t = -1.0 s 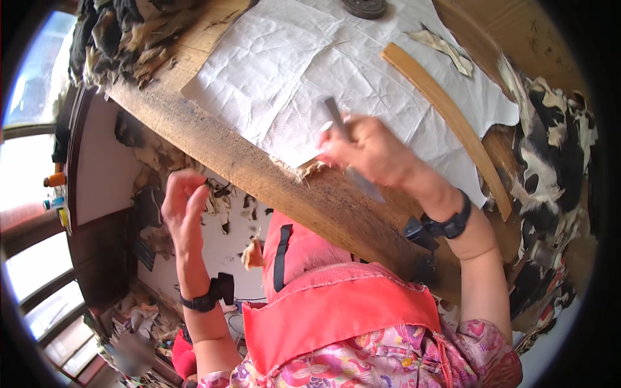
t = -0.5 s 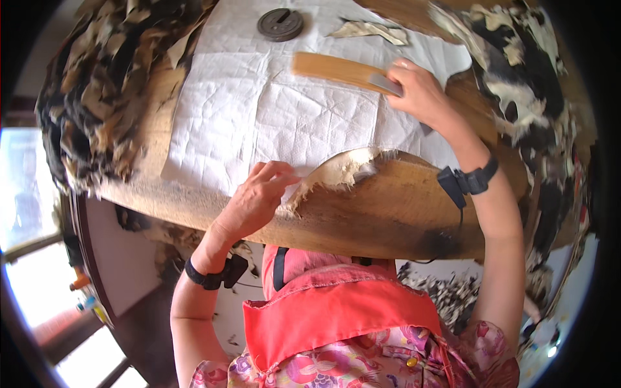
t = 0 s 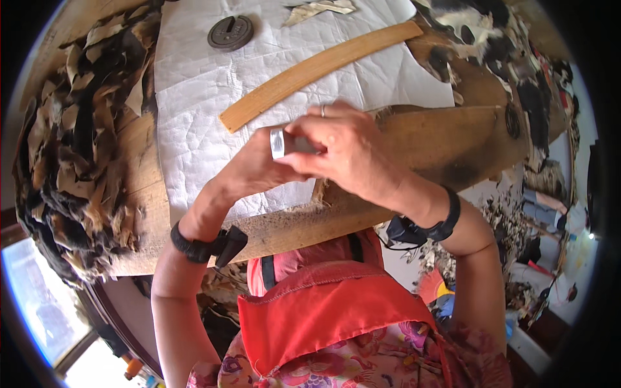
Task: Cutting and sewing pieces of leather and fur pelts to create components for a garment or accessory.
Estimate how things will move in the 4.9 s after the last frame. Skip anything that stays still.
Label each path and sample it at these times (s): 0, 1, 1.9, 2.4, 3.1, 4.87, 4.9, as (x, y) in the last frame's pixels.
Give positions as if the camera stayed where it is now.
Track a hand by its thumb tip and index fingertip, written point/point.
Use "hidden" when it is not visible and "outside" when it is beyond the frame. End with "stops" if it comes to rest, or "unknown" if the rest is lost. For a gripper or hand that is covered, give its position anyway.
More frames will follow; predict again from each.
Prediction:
metal fur knife with flared blade: (297, 145) (283, 204) (307, 142) (340, 105) (327, 63) (365, 192) (365, 193)
narrow cream fur strip: (320, 192) (347, 147) (352, 148) (363, 141) (377, 191) (413, 145) (413, 145)
left hand: (310, 177)/(311, 145) (309, 200)/(308, 197) (330, 143)/(334, 138) (359, 114)/(364, 114) (355, 76)/(354, 70) (384, 188)/(381, 182) (384, 190)/(381, 184)
right hand: (286, 156)/(292, 135) (319, 196)/(317, 200) (310, 211)/(309, 214) (331, 217)/(327, 218) (411, 189)/(416, 172) (395, 172)/(391, 167) (394, 172)/(392, 167)

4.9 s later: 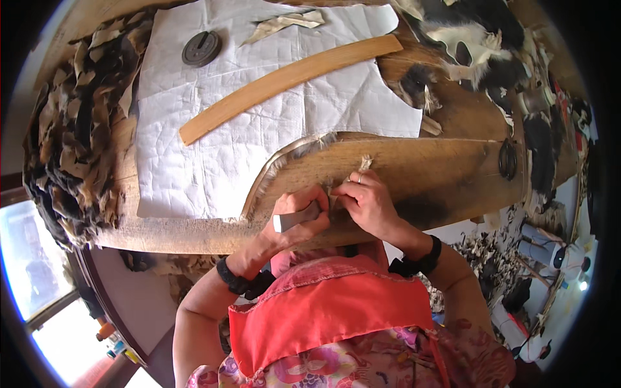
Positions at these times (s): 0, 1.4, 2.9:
metal fur knife with flared blade: (301, 215) (266, 204) (331, 102)
left hand: (322, 215)/(320, 208) (294, 215)/(293, 200) (208, 173)/(214, 155)
right hand: (341, 198)/(336, 193) (257, 207)/(247, 191) (311, 77)/(304, 82)

